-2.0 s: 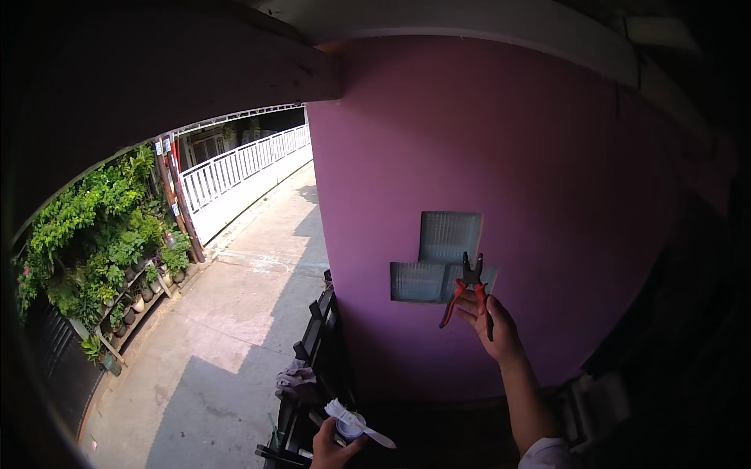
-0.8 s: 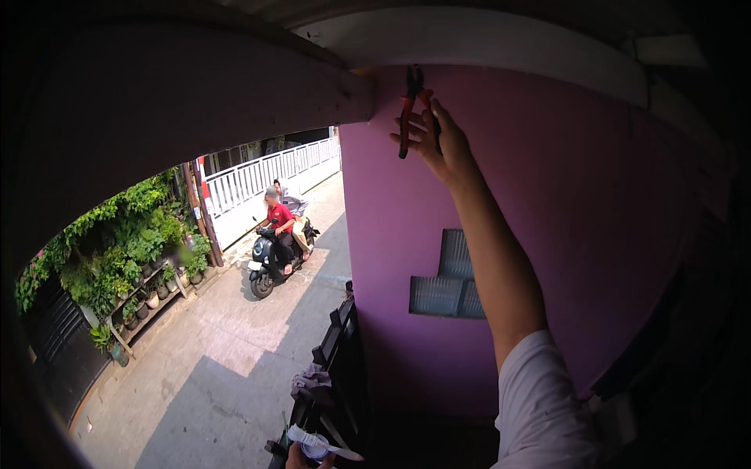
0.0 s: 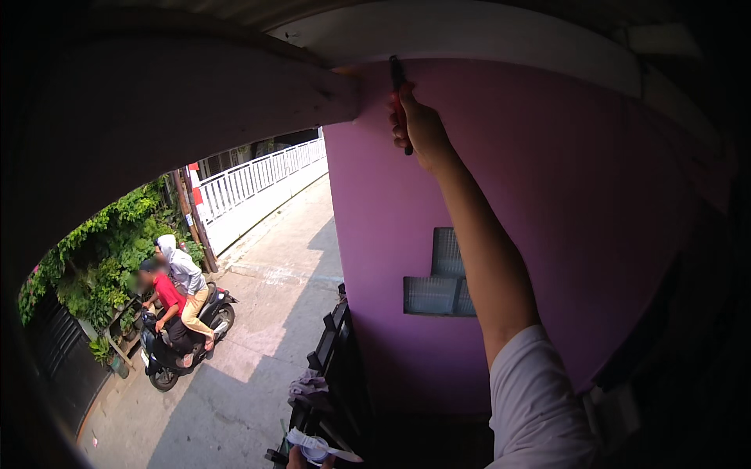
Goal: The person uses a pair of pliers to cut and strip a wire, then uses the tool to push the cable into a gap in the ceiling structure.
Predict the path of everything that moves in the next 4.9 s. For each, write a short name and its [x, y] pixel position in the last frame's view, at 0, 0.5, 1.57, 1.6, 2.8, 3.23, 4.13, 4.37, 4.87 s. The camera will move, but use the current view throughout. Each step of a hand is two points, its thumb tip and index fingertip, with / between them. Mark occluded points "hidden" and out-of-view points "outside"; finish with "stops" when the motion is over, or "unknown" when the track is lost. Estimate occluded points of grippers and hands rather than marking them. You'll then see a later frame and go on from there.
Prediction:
red-handled pliers: [399, 96] [386, 92] [456, 329] [457, 332] [331, 465] outside stops
small paint can: [313, 451] [319, 446] [342, 441] [343, 441] outside outside outside stops
white paintbrush: [320, 448] [326, 442] [349, 438] [352, 438] outside outside outside stops
left hand: [333, 459]/[306, 442] [338, 453]/[313, 436] [361, 452]/[340, 435] [362, 451]/[341, 434] outside outside outside stops
right hand: [403, 89]/[391, 111] [403, 81]/[380, 103] [453, 347]/[451, 332] [454, 349]/[453, 334] outside/[336, 463] outside outside/[303, 467] outside outside

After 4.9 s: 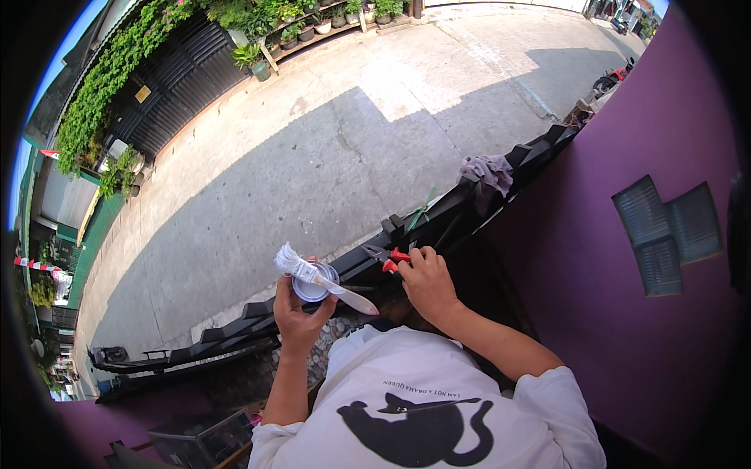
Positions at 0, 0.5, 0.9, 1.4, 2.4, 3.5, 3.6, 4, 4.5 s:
red-handled pliers: [391, 259] [392, 258] [393, 259] [392, 258] [577, 197] hidden hidden hidden hidden
small paint can: [315, 285] [315, 284] [316, 284] [315, 282] [319, 266] [353, 245] stops
white paintbrush: [323, 280] [323, 279] [324, 279] [323, 277] [332, 260] [367, 241] stops
left hand: [335, 295]/[307, 265] [335, 294]/[308, 265] [336, 293]/[310, 264] [336, 292]/[309, 263] [343, 279]/[320, 245] [371, 264]/[347, 224] [371, 263]/[346, 224] [371, 262]/[347, 222] [376, 265]/[354, 222]
right hand: [410, 280]/[407, 268] [410, 276]/[409, 266] [410, 277]/[410, 265] [407, 280]/[409, 269] [561, 224]/[580, 239] unknown

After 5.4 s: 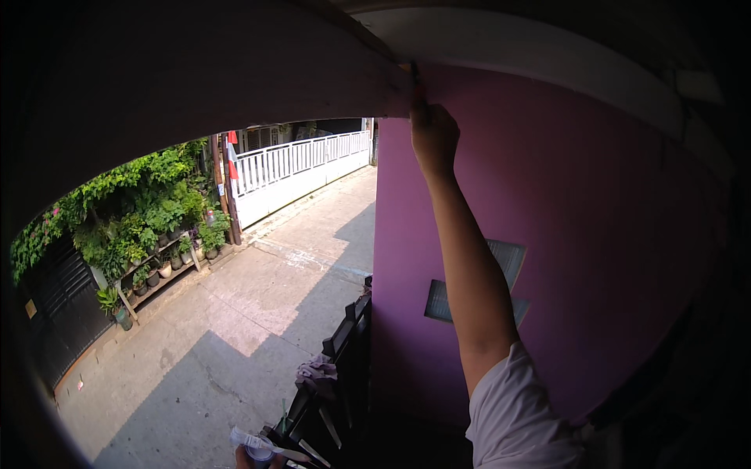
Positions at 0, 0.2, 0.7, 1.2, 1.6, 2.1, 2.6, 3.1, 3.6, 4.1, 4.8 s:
red-handled pliers: [418, 94] [417, 158] [440, 130] [428, 110] [434, 165] [349, 394] [353, 403] [361, 408] [353, 415] stops
right hand: [415, 96]/[417, 117] [411, 173]/[417, 179] [434, 147]/[446, 135] [425, 124]/[438, 124] [428, 188]/[436, 184] [355, 409]/[365, 405] [359, 414]/[365, 413] [366, 421]/[375, 419] [358, 427]/[365, 425] stops

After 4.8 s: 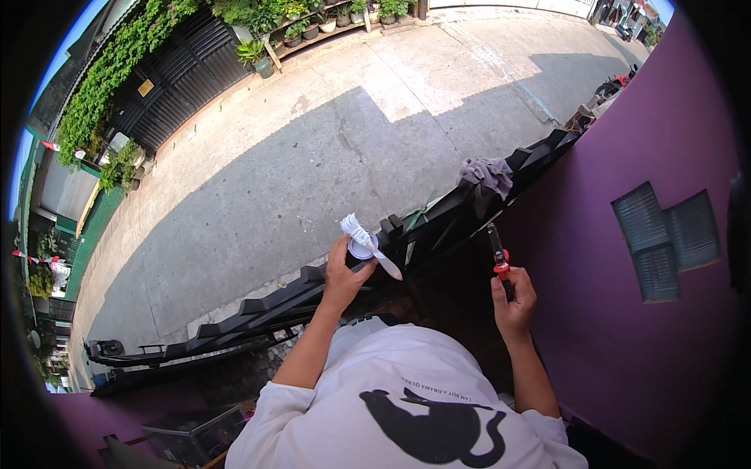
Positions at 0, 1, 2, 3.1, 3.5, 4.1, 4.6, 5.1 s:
red-handled pliers: [500, 260] [496, 258] [482, 283] [650, 212] hidden hidden hidden hidden
white paintbrush: [370, 245] [369, 245] [356, 238] stops
left hand: [375, 260]/[356, 238] [373, 263]/[349, 233] [445, 251]/[445, 237] [448, 230]/[444, 235] [436, 273]/[438, 278] [421, 268]/[425, 269] [417, 264]/[423, 264] [417, 262]/[421, 263]
right hand: [494, 278]/[502, 279] [490, 277]/[499, 279] [481, 310]/[490, 303] [636, 231]/[641, 241] unknown

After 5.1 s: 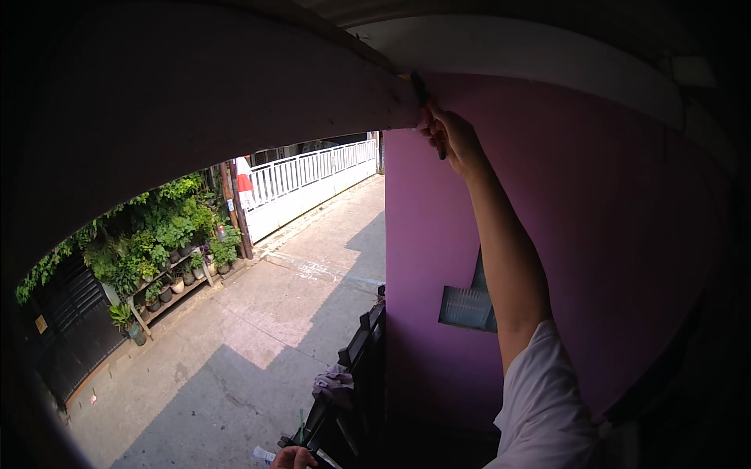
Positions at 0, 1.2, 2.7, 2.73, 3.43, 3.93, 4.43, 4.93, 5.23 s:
red-handled pliers: [427, 109] [422, 105] [451, 250] [452, 259] [457, 397] [448, 399] [442, 405] [507, 294] [557, 135]
left hand: [303, 450]/[308, 450] [311, 436]/[316, 437] [327, 415]/[329, 420] [331, 411]/[332, 416] [414, 378]/[415, 382] [411, 384]/[411, 383] [404, 386]/[403, 388] [375, 387]/[380, 393] [368, 408]/[372, 413]
right hand: [434, 102]/[437, 125] [419, 106]/[421, 119] [461, 248]/[465, 277] [461, 261]/[463, 287] [463, 414]/[471, 408] [453, 414]/[467, 410] [449, 421]/[454, 412] [506, 317]/[513, 322] [553, 155]/[566, 156]

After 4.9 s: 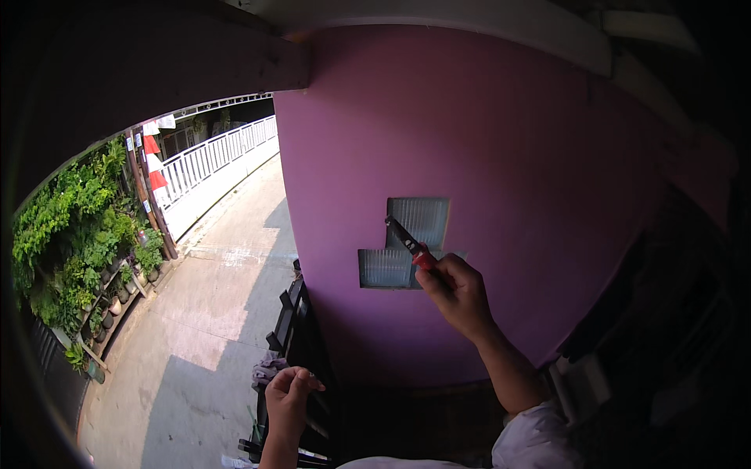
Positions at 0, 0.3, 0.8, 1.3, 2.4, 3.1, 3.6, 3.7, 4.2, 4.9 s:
red-handled pliers: [419, 252] [461, 79] [449, 50] [444, 53] [409, 346] [388, 364] [384, 367] [383, 368] [433, 290] [502, 62]
left hand: [304, 371]/[311, 375] [303, 394]/[309, 397] [297, 405]/[304, 406] [295, 409]/[302, 411] [342, 360]/[343, 364] [340, 366]/[338, 366] [339, 370]/[332, 370] [337, 371]/[331, 370] [325, 369]/[322, 372] [329, 404]/[328, 405]
right hand: [421, 276]/[431, 281] [457, 99]/[472, 100] [449, 68]/[461, 65] [441, 64]/[453, 68] [418, 363]/[438, 354] [403, 383]/[423, 371] [401, 386]/[420, 373] [400, 387]/[418, 373] [440, 309]/[455, 307] [500, 79]/[511, 76]

